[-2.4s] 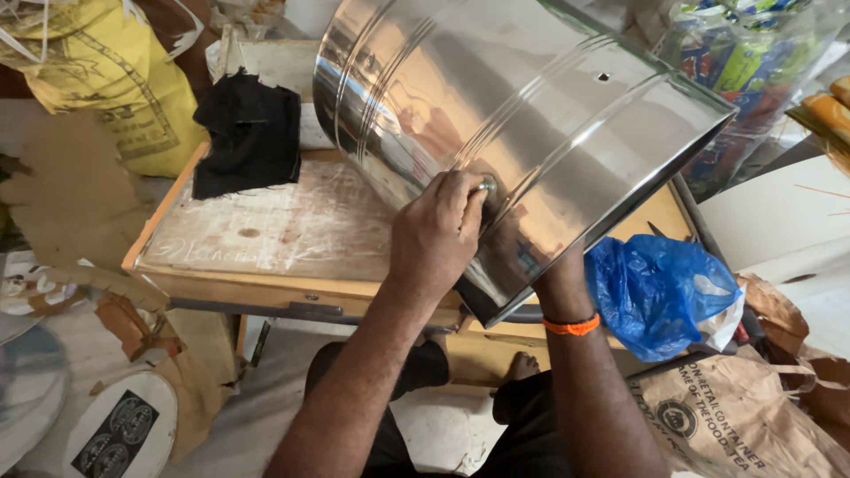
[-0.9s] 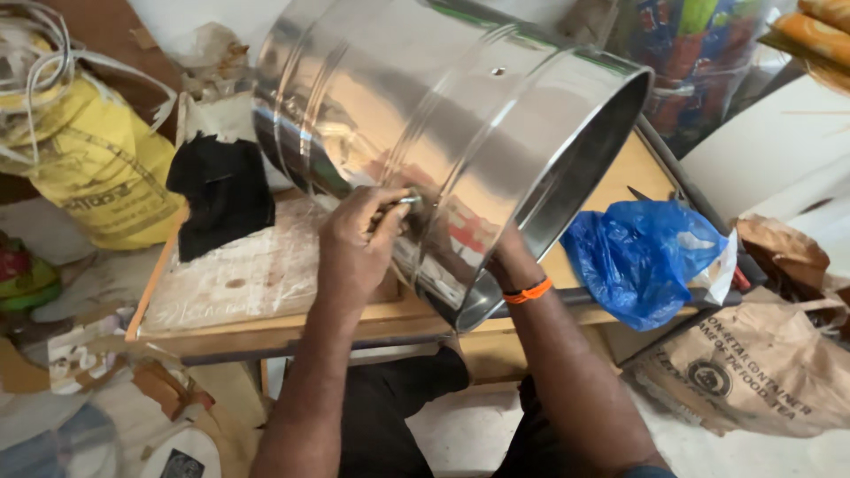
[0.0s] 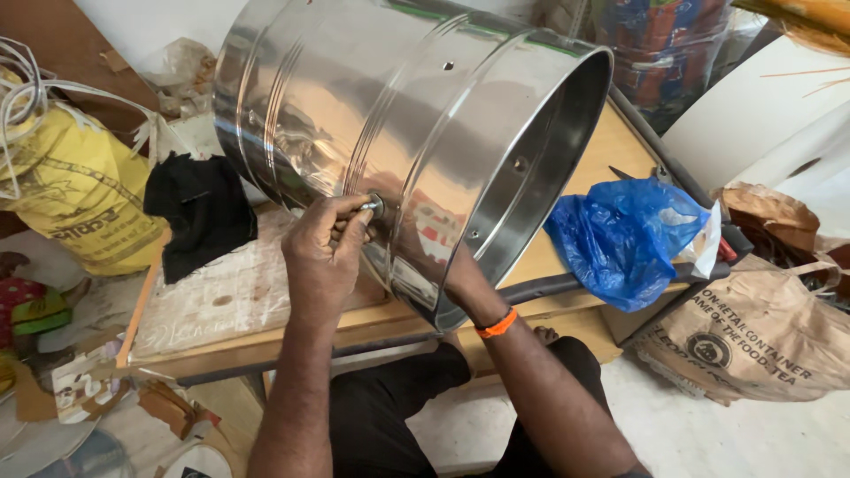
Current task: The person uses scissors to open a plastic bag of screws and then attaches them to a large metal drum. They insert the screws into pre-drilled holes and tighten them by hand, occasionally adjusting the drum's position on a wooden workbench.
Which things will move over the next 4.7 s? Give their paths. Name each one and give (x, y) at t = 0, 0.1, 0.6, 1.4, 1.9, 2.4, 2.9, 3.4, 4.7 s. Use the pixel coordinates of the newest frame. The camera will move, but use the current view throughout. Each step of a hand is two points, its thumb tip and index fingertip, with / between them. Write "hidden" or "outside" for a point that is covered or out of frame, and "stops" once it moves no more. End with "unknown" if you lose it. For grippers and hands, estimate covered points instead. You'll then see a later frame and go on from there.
large shiny steel drum: (409, 139) (409, 139) (408, 143) (431, 153) (426, 180) (428, 174) (481, 185) (482, 167) (523, 171)
metal eye bolt with washer: (371, 206) (370, 203) (370, 207) (374, 189) (303, 203) (323, 204) (333, 262) (336, 255) (355, 239)
left hand: (368, 211)/(363, 194) (368, 211)/(364, 196) (366, 212)/(361, 195) (367, 204)/(359, 188) (293, 207)/(289, 197) (317, 203)/(313, 200) (325, 264)/(323, 253) (332, 258)/(328, 246) (351, 253)/(349, 239)
right hand: (392, 218)/(382, 185) (393, 226)/(388, 187) (478, 344)/(470, 296) (426, 349)/(451, 348) (363, 370)/(376, 364) (594, 185)/(618, 157) (699, 164)/(682, 129) (705, 150)/(726, 127) (417, 278)/(408, 257)

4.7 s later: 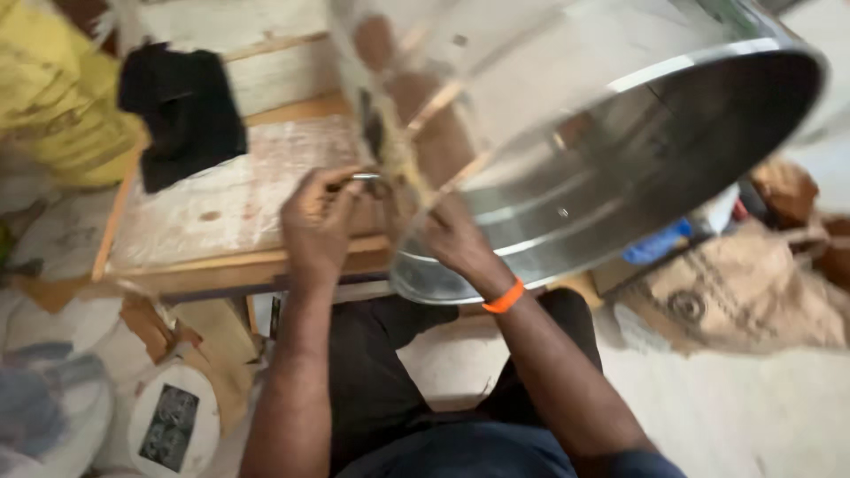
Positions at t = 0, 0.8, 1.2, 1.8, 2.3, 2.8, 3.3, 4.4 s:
large shiny steel drum: (558, 119) (545, 147) (547, 144) (548, 118) (507, 93) (496, 88) (513, 88) (526, 84)
metal eye bolt with washer: (364, 177) (349, 198) (352, 195) (362, 199) (350, 209) (351, 201) (360, 208) (361, 199)
left hand: (357, 191)/(357, 175) (345, 199)/(346, 186) (346, 203)/(346, 186) (357, 204)/(355, 181) (340, 193)/(346, 208) (348, 195)/(353, 217) (351, 211)/(348, 212) (363, 206)/(347, 210)
right hand: (420, 228)/(412, 206) (411, 219)/(395, 190) (405, 226)/(393, 193) (403, 214)/(406, 191) (411, 197)/(406, 186) (442, 177)/(402, 173) (404, 206)/(397, 181) (426, 201)/(408, 174)

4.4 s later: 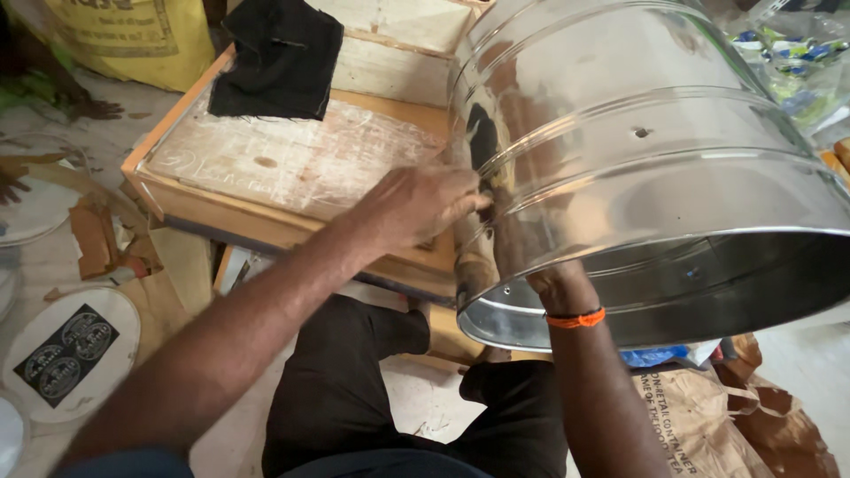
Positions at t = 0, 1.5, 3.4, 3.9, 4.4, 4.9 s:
large shiny steel drum: (644, 166) (659, 120) (647, 259) (697, 288) (662, 222) (629, 213)
metal eye bolt with washer: (482, 199) hidden (401, 332) (412, 306) (423, 279) (435, 251)
left hand: (483, 206)/(461, 203) (529, 48)/(519, 103) (386, 326)/(389, 305) (492, 383)/(435, 252) (538, 249)/(546, 198) (420, 224)/(421, 226)
right hand: (503, 224)/(497, 193) (785, 168)/(781, 162) outside (547, 476)/(541, 430) (504, 353)/(499, 316) (475, 280)/(480, 237)

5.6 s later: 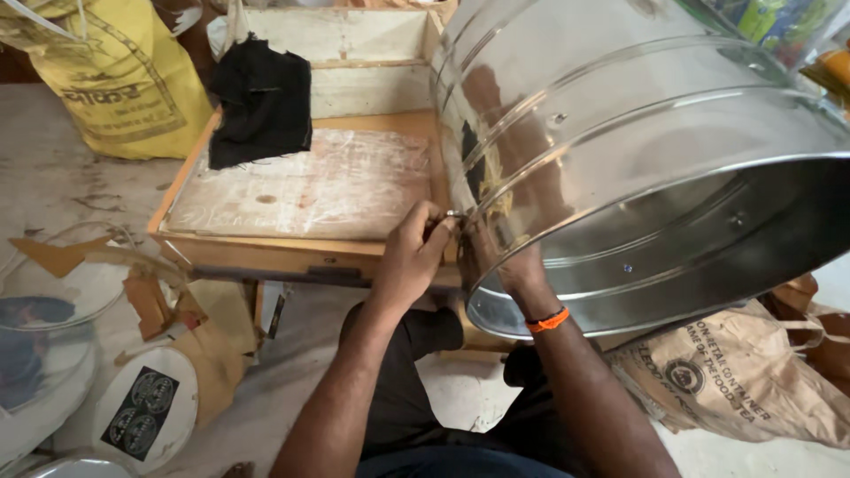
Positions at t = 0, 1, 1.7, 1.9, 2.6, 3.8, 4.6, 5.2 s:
large shiny steel drum: (637, 153) (554, 189) (562, 181) (567, 163) (562, 150) (575, 179) (596, 187) (607, 182)
metal eye bolt with washer: (454, 214) hidden hidden hidden hidden (433, 197) stops
left hand: (447, 220)/(442, 224) (469, 198)/(481, 192) (472, 177)/(472, 198) (467, 176)/(471, 204) (470, 187)/(473, 208) (430, 199)/(426, 203) (435, 195)/(432, 195) (430, 191)/(429, 194)
right hand: (481, 225)/(477, 214) (507, 226)/(512, 205) (509, 205)/(504, 180) (513, 200)/(510, 176) (504, 209)/(504, 184) (454, 197)/(472, 172) (455, 203)/(455, 191) (447, 200)/(449, 206)

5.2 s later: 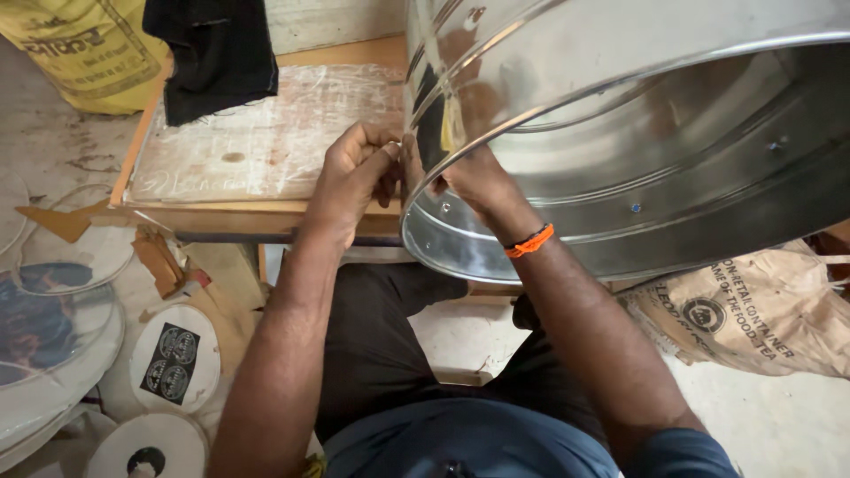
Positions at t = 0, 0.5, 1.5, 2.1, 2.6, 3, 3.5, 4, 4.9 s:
large shiny steel drum: (618, 113) (644, 121) (602, 150) (563, 140) (575, 130) (574, 125) (572, 124) (569, 123) (574, 93)
metal eye bolt with washer: (397, 145) (425, 166) (495, 218) (453, 197) (461, 193) (453, 195) (448, 192) (444, 189) (407, 33)
blue plastic bag: hidden hidden hidden (710, 219) (710, 219) (703, 222) (695, 222) stops
left hand: (396, 145)/(397, 149) (385, 140)/(399, 150) (356, 148)/(367, 172) (283, 177)/(296, 193) (278, 185)/(289, 195) (264, 199)/(272, 204) unknown
right hand: (425, 151)/(427, 159) (424, 158)/(415, 173) (668, 256)/(672, 254) (659, 273)/(648, 272) (681, 236)/(680, 220) (799, 243)/(790, 240) (758, 226)/(756, 218) (762, 231)/(769, 224) (744, 221)/(745, 213)

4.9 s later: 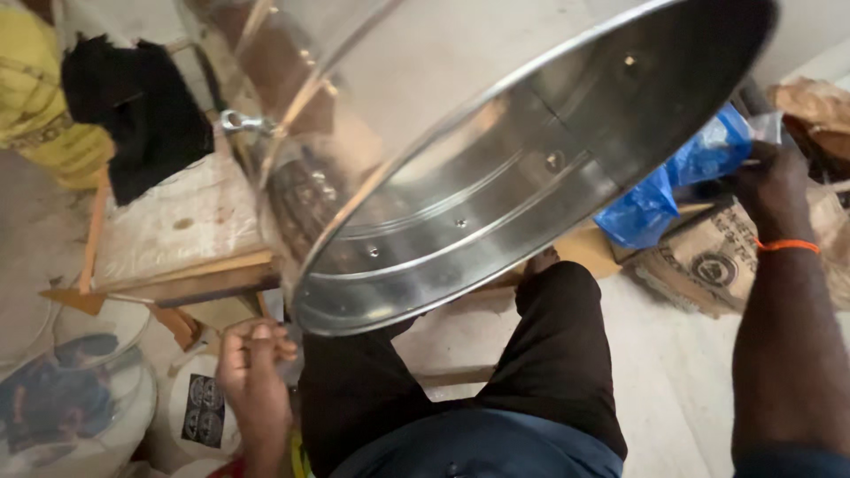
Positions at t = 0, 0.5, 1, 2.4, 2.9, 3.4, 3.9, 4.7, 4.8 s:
small silver bolt with washer: hidden hidden (566, 331) (424, 354) (417, 346) (419, 353) (418, 356) (421, 354) (425, 354)
blue plastic bag: (671, 179) (676, 175) (652, 190) stops
left hand: (263, 327)/(269, 325) (282, 331)/(292, 330) (435, 400)/(433, 380) (404, 355)/(409, 350) (407, 363)/(401, 338) (412, 367)/(398, 345) (420, 372)/(407, 350) stops
right hand: (728, 168)/(727, 159) (775, 153)/(797, 138) (568, 335)/(570, 322) (436, 351)/(425, 338) (432, 355)/(434, 338) (443, 340)/(436, 334) (440, 357)/(443, 348) stops

